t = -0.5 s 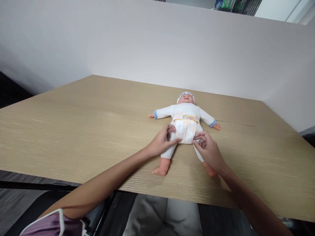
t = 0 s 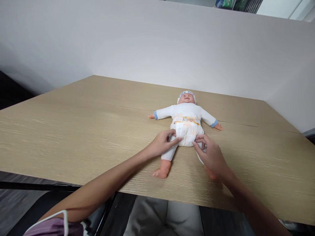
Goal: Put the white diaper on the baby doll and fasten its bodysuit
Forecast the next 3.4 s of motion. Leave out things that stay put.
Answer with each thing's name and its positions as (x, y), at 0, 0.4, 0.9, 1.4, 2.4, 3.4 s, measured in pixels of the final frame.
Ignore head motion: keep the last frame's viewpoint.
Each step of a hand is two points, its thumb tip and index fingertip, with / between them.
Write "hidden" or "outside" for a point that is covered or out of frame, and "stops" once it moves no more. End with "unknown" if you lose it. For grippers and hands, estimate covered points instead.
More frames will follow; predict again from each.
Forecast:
baby doll in white outfit: (186, 122) (187, 122) (186, 122) (187, 122) outside outside
white diaper: (187, 132) (187, 132) (187, 132) (187, 131) outside outside
left hand: (183, 139)/(177, 141) (183, 136)/(177, 140) (182, 132)/(177, 138) (169, 127)/(168, 120) outside outside
right hand: (194, 142)/(195, 141) (194, 140)/(196, 142) (193, 140)/(195, 142) (210, 130)/(209, 130) (221, 231)/(204, 212) (200, 230)/outside

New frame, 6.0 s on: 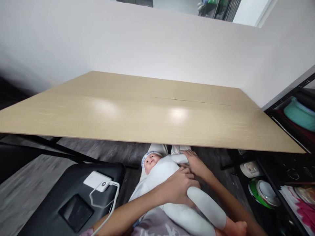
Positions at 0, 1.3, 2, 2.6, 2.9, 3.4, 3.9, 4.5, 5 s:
baby doll in white outfit: (175, 187) (182, 144) (176, 111) (176, 96) (177, 96) stops
right hand: (182, 165)/(179, 155) (204, 136)/(205, 130) (197, 115)/(197, 113) (195, 101)/(198, 99) (197, 102)/(198, 98) (199, 104)/(203, 100) (200, 106)/(203, 104) (197, 107)/(192, 102) (190, 145)/(174, 140)

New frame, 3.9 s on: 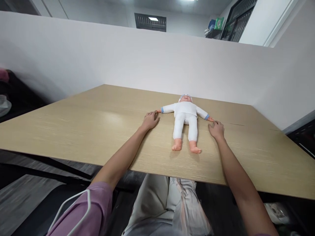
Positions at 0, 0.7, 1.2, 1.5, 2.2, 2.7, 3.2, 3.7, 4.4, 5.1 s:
left hand: (159, 117)/(156, 111) (174, 131)/(175, 122) (186, 226)/(192, 223) (182, 232)/(184, 229) (181, 223)/(181, 217) (182, 225)/(181, 220) (181, 223)/(183, 215) (181, 219)/(181, 217) stops
right hand: (209, 124)/(212, 122) (209, 130)/(201, 122) (199, 181)/(179, 170) (190, 195)/(173, 184) (186, 192)/(171, 185) (184, 190)/(170, 185) (181, 192)/(169, 188) (176, 197)/(165, 194) (175, 197)/(164, 196) (172, 201)/(164, 197)

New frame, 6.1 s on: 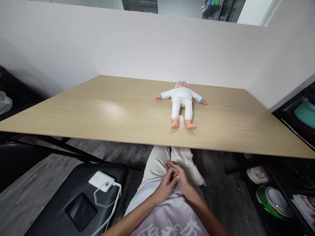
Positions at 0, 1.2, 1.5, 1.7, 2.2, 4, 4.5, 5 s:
white diaper: (189, 166) (189, 166) (189, 166) (189, 166) (189, 166) (186, 151) (181, 156) (180, 157)
left hand: (180, 176)/(180, 172) (181, 177)/(179, 177) (182, 177)/(179, 178) (182, 177)/(181, 178) (185, 182)/(182, 180) (181, 165)/(182, 161) (176, 155)/(175, 156) (174, 155)/(173, 156)
right hand: (172, 165)/(166, 165) (177, 161)/(167, 163) (178, 161)/(168, 163) (180, 161)/(171, 162) (181, 162)/(172, 164) (189, 169)/(196, 162) (190, 147)/(198, 139) (199, 132)/(201, 134)

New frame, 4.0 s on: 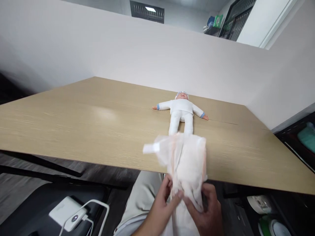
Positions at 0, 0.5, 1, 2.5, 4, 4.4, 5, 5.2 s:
baby doll in white outfit: (182, 112) (182, 112) (182, 112) (182, 112) (177, 104) (177, 102) (179, 108) (179, 110)
white diaper: (185, 180) (178, 190) (177, 190) (175, 177) (178, 138) (176, 130) stops
left hand: (178, 206)/(179, 196) (172, 190)/(170, 187) (169, 190)/(167, 186) (168, 136)/(185, 130) (189, 101)/(192, 95) (188, 101)/(189, 96) (172, 126)/(177, 118) (162, 135)/(171, 127)
right hand: (188, 210)/(197, 197) (190, 178)/(200, 167) (203, 158)/(203, 158) (169, 170)/(168, 154) (169, 122)/(171, 115) (183, 107)/(178, 111) (192, 129)/(186, 122) (195, 133)/(188, 133)

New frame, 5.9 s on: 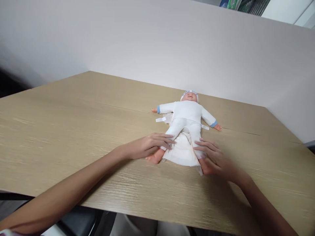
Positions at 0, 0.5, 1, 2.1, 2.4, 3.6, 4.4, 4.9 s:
baby doll in white outfit: (187, 121) (185, 132) stops
white diaper: (182, 147) (184, 143) (186, 124) (187, 138) (187, 138) (185, 137) stops
left hand: (163, 148)/(174, 151) (174, 143)/(175, 143) (185, 108)/(183, 115) (199, 132)/(201, 123) (203, 138)/(201, 123) (193, 125)/(193, 115) (162, 130)/(150, 132) (184, 114)/(180, 122)
right hand: (204, 156)/(194, 151) (202, 149)/(191, 142) (197, 111)/(192, 115) (208, 140)/(211, 140) (207, 140)/(210, 142) (198, 139)/(195, 126) (177, 124)/(185, 126) (181, 119)/(185, 126)

